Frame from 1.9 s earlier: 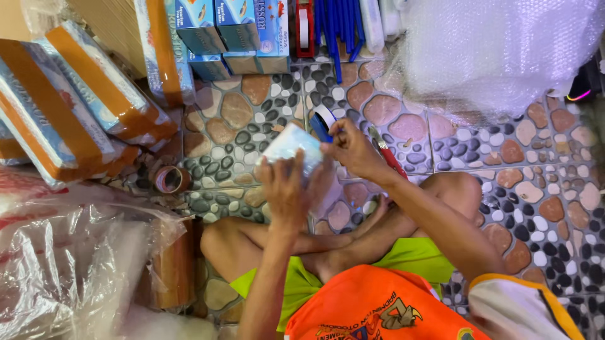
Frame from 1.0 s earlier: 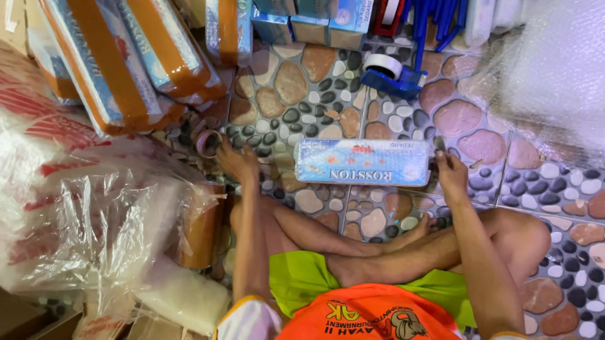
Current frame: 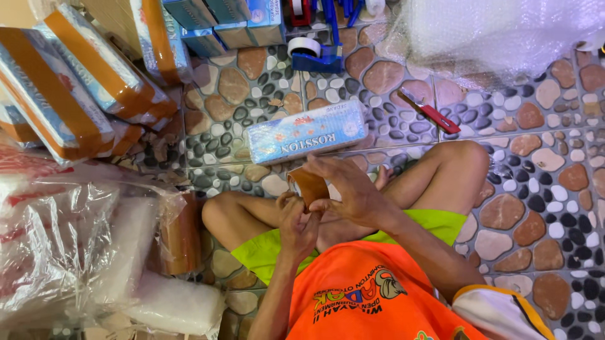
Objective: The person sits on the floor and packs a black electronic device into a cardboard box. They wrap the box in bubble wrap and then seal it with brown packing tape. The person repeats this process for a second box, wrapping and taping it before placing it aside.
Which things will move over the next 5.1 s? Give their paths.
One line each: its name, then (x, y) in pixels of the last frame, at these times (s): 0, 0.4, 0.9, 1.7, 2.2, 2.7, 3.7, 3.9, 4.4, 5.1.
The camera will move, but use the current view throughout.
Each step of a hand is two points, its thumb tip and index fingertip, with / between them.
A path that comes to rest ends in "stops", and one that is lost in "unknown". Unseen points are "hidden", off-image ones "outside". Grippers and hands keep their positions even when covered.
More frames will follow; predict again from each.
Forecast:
brown packing tape roll: (309, 187) (298, 186) (300, 186) (302, 184) (308, 186) (307, 187) (314, 194) (315, 196) (321, 204) (198, 168)
left hand: (319, 206)/(310, 217) (315, 204)/(307, 214) (321, 206)/(310, 219) (322, 204)/(313, 218) (326, 205)/(316, 217) (321, 207)/(313, 213) (333, 214)/(327, 217) (332, 214)/(320, 217) (332, 224)/(321, 225) (212, 159)/(206, 156)
right hand: (306, 207)/(308, 157) (308, 198)/(312, 157) (312, 194)/(325, 151) (319, 196)/(334, 156) (319, 196)/(334, 162) (313, 207)/(316, 181) (319, 202)/(324, 176) (323, 196)/(321, 175) (334, 209)/(342, 210) (406, 104)/(410, 91)

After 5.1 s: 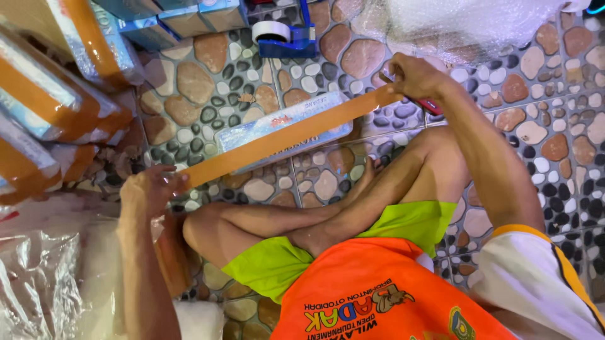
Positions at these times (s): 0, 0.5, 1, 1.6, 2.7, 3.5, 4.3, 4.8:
bubble-wrapped blue Rosston box: (284, 132) (280, 133) (278, 135) (273, 136) (267, 137) (293, 122) (262, 146) (242, 127)
brown packing tape roll: (168, 183) (194, 148) (194, 148) (194, 148) (194, 148) (251, 190) (300, 152) (307, 147)
left hand: (182, 177)/(175, 172) (367, 138)/(350, 90) (343, 129)/(339, 111) (336, 140)/(333, 116) (322, 156)/(326, 106) (241, 150)/(250, 126) (250, 138)/(253, 120) (212, 124)/(218, 108)
right hand: (389, 91)/(392, 75) (376, 101)/(378, 86) (351, 117)/(354, 102) (340, 122)/(344, 113) (332, 105)/(330, 96) (334, 110)/(318, 129) (283, 173)/(292, 169) (291, 148)/(301, 154)

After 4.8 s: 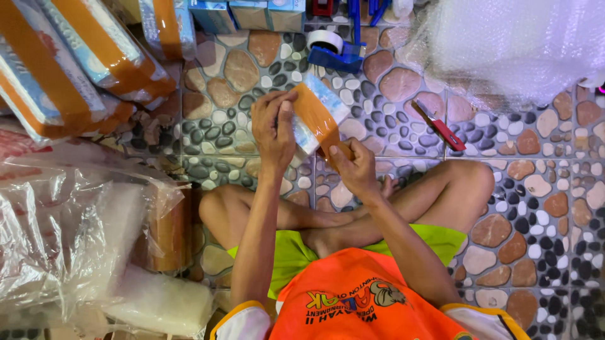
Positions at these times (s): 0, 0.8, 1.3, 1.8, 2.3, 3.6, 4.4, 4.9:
bubble-wrapped blue Rosston box: (314, 113) (237, 95) (364, 160) (371, 142) (369, 172) (329, 168) (289, 164) (307, 141)
brown packing tape roll: (338, 154) (305, 144) (368, 145) (411, 156) (411, 156) (442, 178) (361, 153) (352, 193)
left hand: (285, 105)/(291, 93) (178, 54)/(181, 57) (301, 141)/(289, 120) (386, 158)/(367, 125) (367, 200)/(374, 161) (372, 206)/(405, 164) (237, 198)/(233, 135) (290, 127)/(287, 74)
right hand: (334, 148)/(340, 156) (295, 136)/(309, 145) (367, 125)/(369, 131) (394, 161)/(404, 145) (399, 172)/(419, 160) (430, 186)/(428, 183) (342, 165)/(353, 158) (339, 197)/(347, 199)

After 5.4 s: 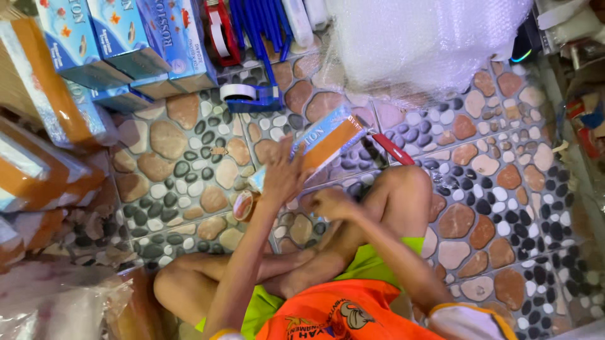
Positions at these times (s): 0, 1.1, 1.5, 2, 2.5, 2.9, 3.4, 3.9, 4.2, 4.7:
bubble-wrapped blue Rosston box: (312, 148) (312, 143) (312, 143) (312, 143) (311, 138) (304, 168) outside outside outside outside
brown packing tape roll: (246, 205) (252, 203) (245, 206) (212, 218) (207, 209) (207, 209) (207, 209) (207, 209) (207, 209) (192, 211)
red utility knife: (389, 146) (324, 146) (281, 209) (286, 220) (291, 217) (291, 217) (291, 217) (291, 217) (284, 214) (314, 176)
left hand: (313, 168)/(303, 141) (265, 188)/(247, 191) (251, 195)/(246, 198) (219, 208)/(211, 196) (279, 155)/(254, 161) (270, 191)/(231, 173) (32, 248)/outside outside (58, 166)/outside (213, 209)/(191, 204)
right hand: (309, 205)/(310, 203) (314, 145)/(314, 137) (288, 227)/(280, 204) (284, 225)/(279, 209) (351, 110)/(366, 99) (375, 119)/(365, 119) (350, 127)/(343, 133) (333, 151)/(334, 150) (300, 210)/(299, 190) (330, 169)/(331, 160)

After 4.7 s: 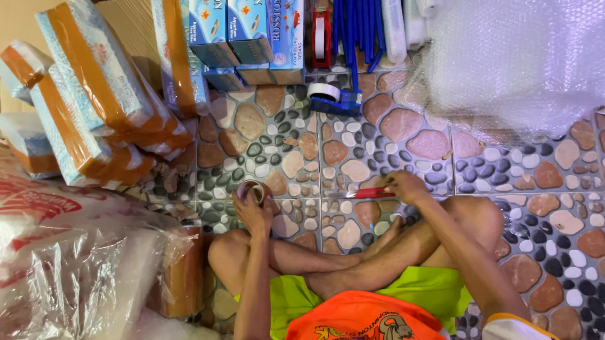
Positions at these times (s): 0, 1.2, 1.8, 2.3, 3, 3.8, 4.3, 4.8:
red utility knife: (367, 193) (443, 168) stops
blue Rosston aquarium filter box: (249, 28) (272, 119) (347, 213) (366, 216) (349, 227) (356, 217) (342, 204) (275, 154)
black plastic filter tray: hidden hidden hidden hidden (349, 226) (357, 216) (400, 170) (344, 165)
left hand: (269, 198)/(252, 188) (274, 195)/(248, 176) (342, 238)/(324, 202) (352, 236)/(336, 211) (317, 207)/(315, 191) (379, 242)/(315, 205) (357, 224)/(350, 179) (282, 162)/(299, 132)
right hand: (386, 190)/(387, 182) (310, 137)/(302, 111) (344, 238)/(333, 197) (379, 154)/(371, 139) (379, 243)/(388, 245) (378, 257)/(368, 238) (403, 183)/(411, 167) (387, 180)/(392, 176)

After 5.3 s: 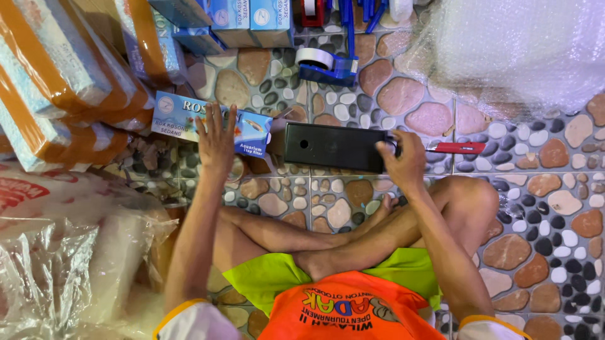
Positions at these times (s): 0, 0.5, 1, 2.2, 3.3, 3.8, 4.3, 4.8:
flat black plastic lid: (336, 146) (358, 106) (383, 112) stops
white filter pad in red-printed plastic: hidden hidden hidden (349, 152) (326, 160) (333, 158) stops
blue flexible hose: hidden hidden hidden hidden hidden outside (326, 126) (279, 178)
left hand: (227, 139)/(235, 110) (264, 214)/(258, 204) (135, 264)/(99, 272) (330, 151)/(326, 126) (324, 159)/(323, 155) (332, 157)/(329, 153) (335, 186)/(330, 166) (251, 237)/(256, 222)
right hand: (380, 151)/(391, 134) (383, 137)/(375, 106) (419, 146)/(420, 147) (384, 164)/(391, 143) (339, 152)/(341, 155) (352, 36)/(365, 36) (325, 229)/(333, 217) (338, 220)/(341, 198)

